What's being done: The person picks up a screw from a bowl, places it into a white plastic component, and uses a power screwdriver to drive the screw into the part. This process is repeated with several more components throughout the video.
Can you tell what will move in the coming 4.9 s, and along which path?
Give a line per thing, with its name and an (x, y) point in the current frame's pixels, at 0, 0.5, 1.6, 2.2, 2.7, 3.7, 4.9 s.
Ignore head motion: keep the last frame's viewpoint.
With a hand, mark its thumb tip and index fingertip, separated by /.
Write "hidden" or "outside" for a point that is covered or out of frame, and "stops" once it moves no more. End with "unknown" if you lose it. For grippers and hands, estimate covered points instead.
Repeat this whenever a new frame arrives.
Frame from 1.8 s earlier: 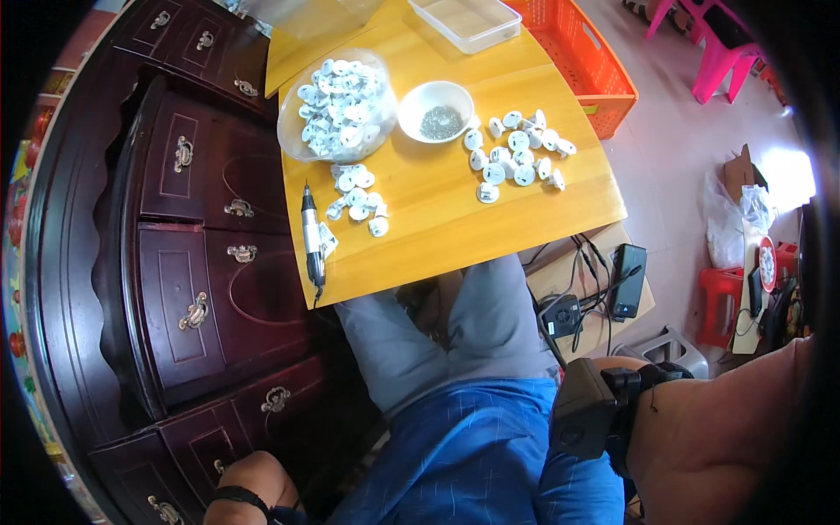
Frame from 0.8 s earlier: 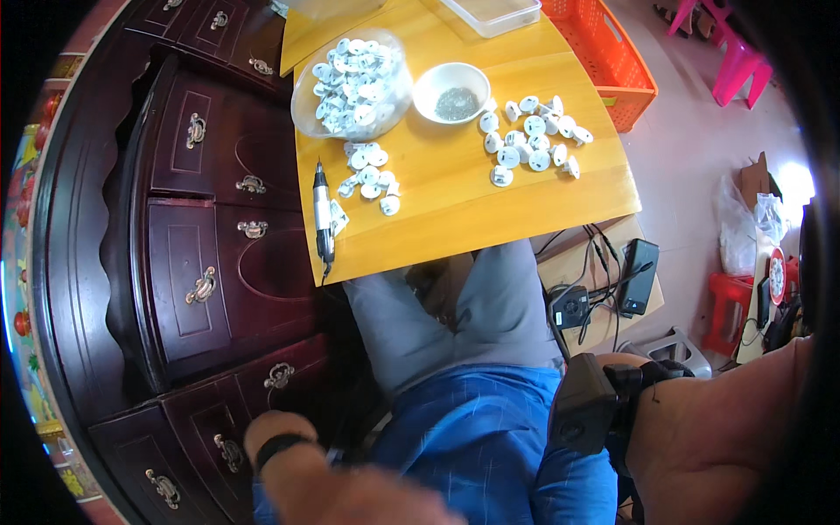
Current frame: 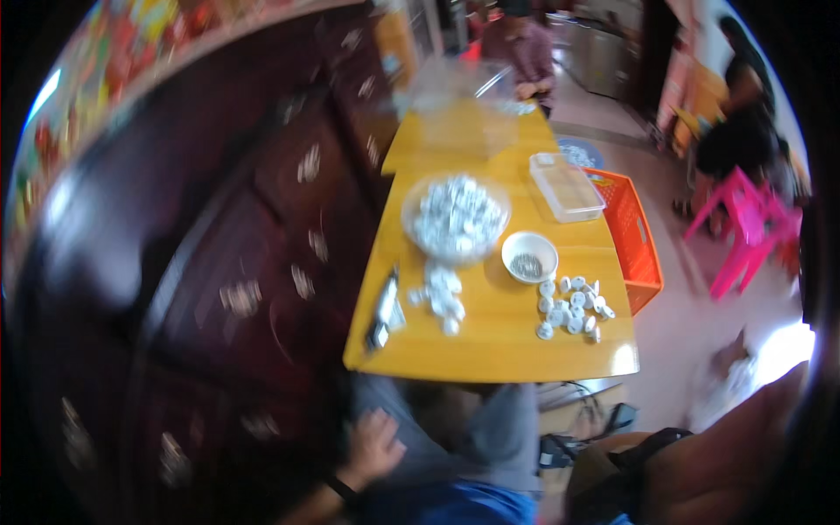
silver power screwdriver: (385, 308) (385, 308) (385, 308) (385, 308) (390, 298) (412, 389) (426, 401)
small metal screw: hidden hidden hidden hidden hidden (467, 316) (457, 346)
left hand: (400, 442)/(393, 418) (412, 440)/(405, 419) (396, 438)/(391, 418) (402, 428)/(399, 422) (387, 337)/(376, 312) (416, 409)/(416, 383) (428, 420)/(436, 398)
right hand: (257, 489)/(157, 258) outside (339, 498)/(329, 481) (536, 251)/(539, 249) (532, 260)/(532, 260) (474, 317)/(471, 314) (461, 337)/(457, 330)

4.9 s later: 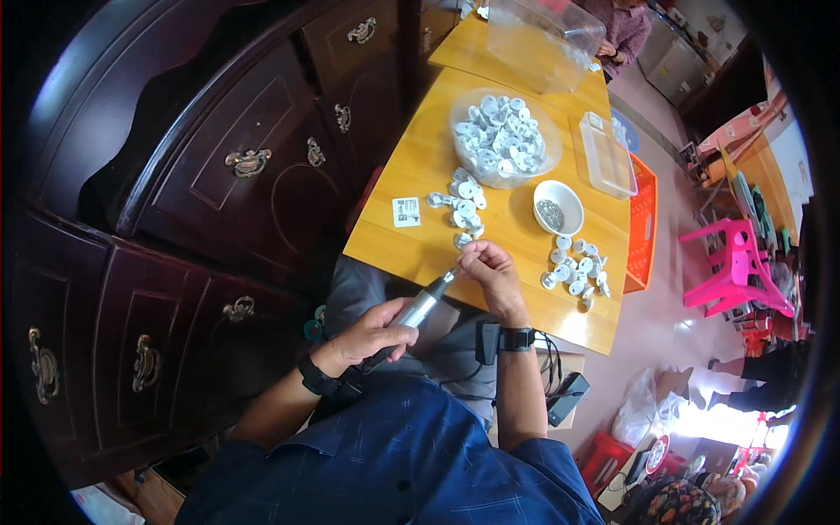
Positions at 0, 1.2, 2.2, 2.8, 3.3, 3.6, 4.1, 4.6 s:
silver power screwdriver: (415, 312) (413, 303) (432, 304) (439, 304) stops
white plastic component: (475, 230) (504, 242) (493, 256) (488, 260) stops
small metal screw: (459, 265) (459, 252) (476, 259) (479, 265) hidden hidden hidden hidden
left hand: (416, 334)/(426, 312) (419, 331)/(418, 294) (436, 331)/(433, 291) (441, 332)/(438, 296) (443, 330)/(443, 291) (443, 331)/(442, 293) (444, 327)/(444, 299) (444, 324)/(449, 298)
right hand: (466, 258)/(464, 249) (502, 228)/(498, 225) (493, 254)/(495, 252) (483, 258)/(483, 249) (481, 260)/(480, 251) stops

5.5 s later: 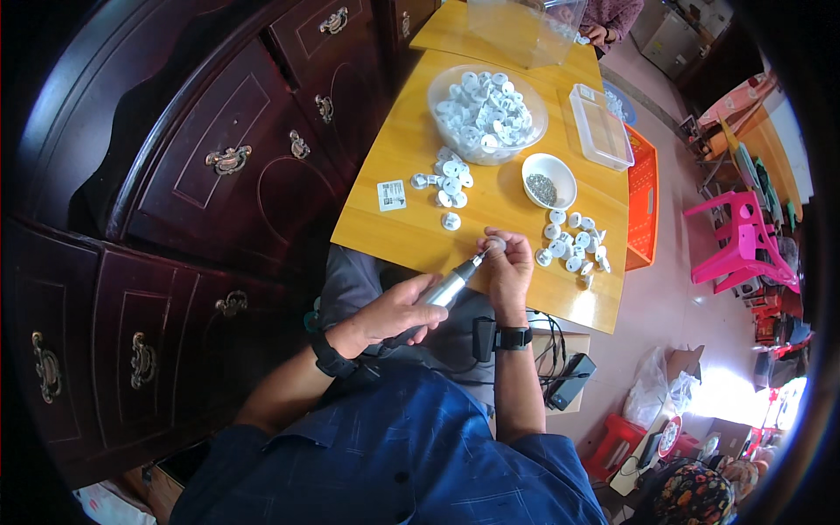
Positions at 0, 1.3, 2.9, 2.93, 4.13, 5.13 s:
silver power screwdriver: (444, 291) (383, 314) (370, 334) (371, 334) (382, 314) (374, 300)
white plastic component: (495, 244) (546, 236) hidden hidden hidden hidden
small metal screw: hidden hidden (545, 167) (540, 176) (427, 263) (417, 246)
left hand: (444, 310)/(451, 293) (384, 342)/(382, 288) (377, 358)/(369, 308) (376, 359)/(368, 309) (388, 341)/(392, 296) (381, 327)/(378, 281)
right hand: (491, 240)/(496, 232) (541, 236)/(548, 226) (548, 175)/(548, 172) (543, 179)/(543, 176) (438, 253)/(437, 248) (452, 230)/(457, 214)

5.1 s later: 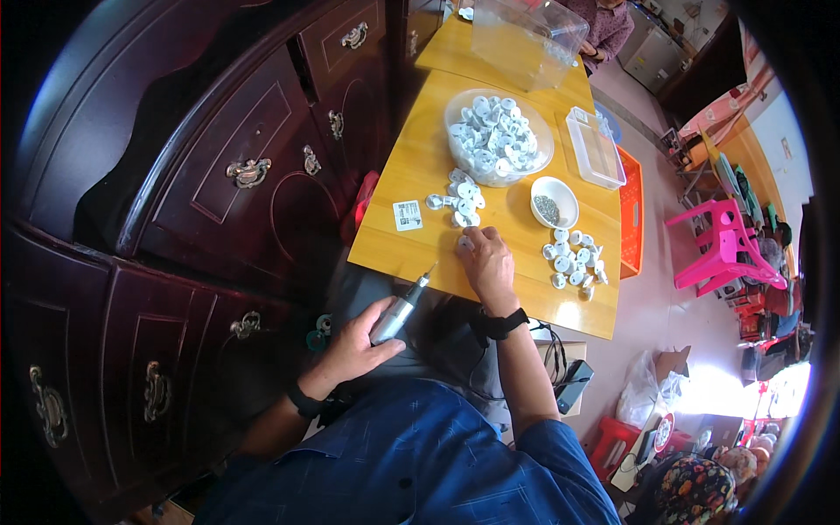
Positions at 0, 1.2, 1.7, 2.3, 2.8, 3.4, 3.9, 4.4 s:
silver power screwdriver: (392, 319) (421, 307) (425, 306) (425, 306) (426, 306) (427, 303) (422, 307) (420, 310)
white plastic component: (466, 244) (480, 253) (476, 258) (474, 260) (473, 261) (472, 261) (495, 253) (567, 250)
small metal screw: (434, 265) (467, 258) hidden hidden hidden hidden hidden hidden
left hand: (402, 344)/(396, 300) (427, 334)/(424, 289) (431, 333)/(427, 289) (430, 332)/(427, 290) (432, 331)/(428, 292) (435, 324)/(434, 293) (429, 330)/(431, 304) (426, 333)/(428, 305)
right hand: (462, 249)/(466, 233) (475, 251)/(476, 240) (468, 257)/(467, 250) (466, 260)/(466, 254) (465, 260)/(465, 255) (463, 261)/(464, 257) (488, 258)/(486, 252) (561, 257)/(558, 247)

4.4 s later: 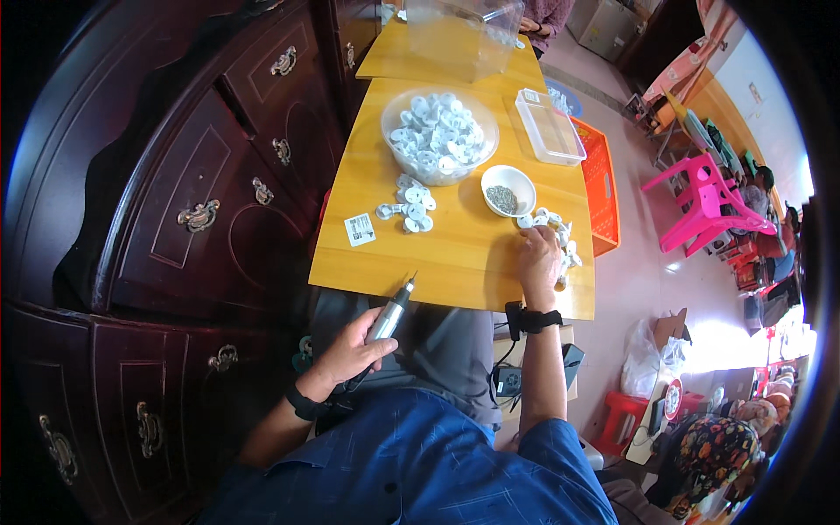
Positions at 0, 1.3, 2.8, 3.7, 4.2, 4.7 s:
silver power screwdriver: (386, 322) (379, 329) (375, 326) (365, 316) (364, 317) (370, 320)
white plastic component: (529, 236) hidden (530, 272) stops
small metal screw: hidden hidden (403, 274) (389, 261) (388, 258) (397, 262)
left hand: (395, 344)/(395, 314) (387, 352)/(386, 324) (384, 352)/(380, 316) (375, 340)/(371, 306) (374, 342)/(370, 308) (381, 345)/(377, 310)
right hand: (527, 244)/(523, 235) (494, 189)/(506, 190) (406, 263)/(406, 261) (404, 256)/(402, 243) (414, 232)/(417, 217) (430, 233)/(424, 227)

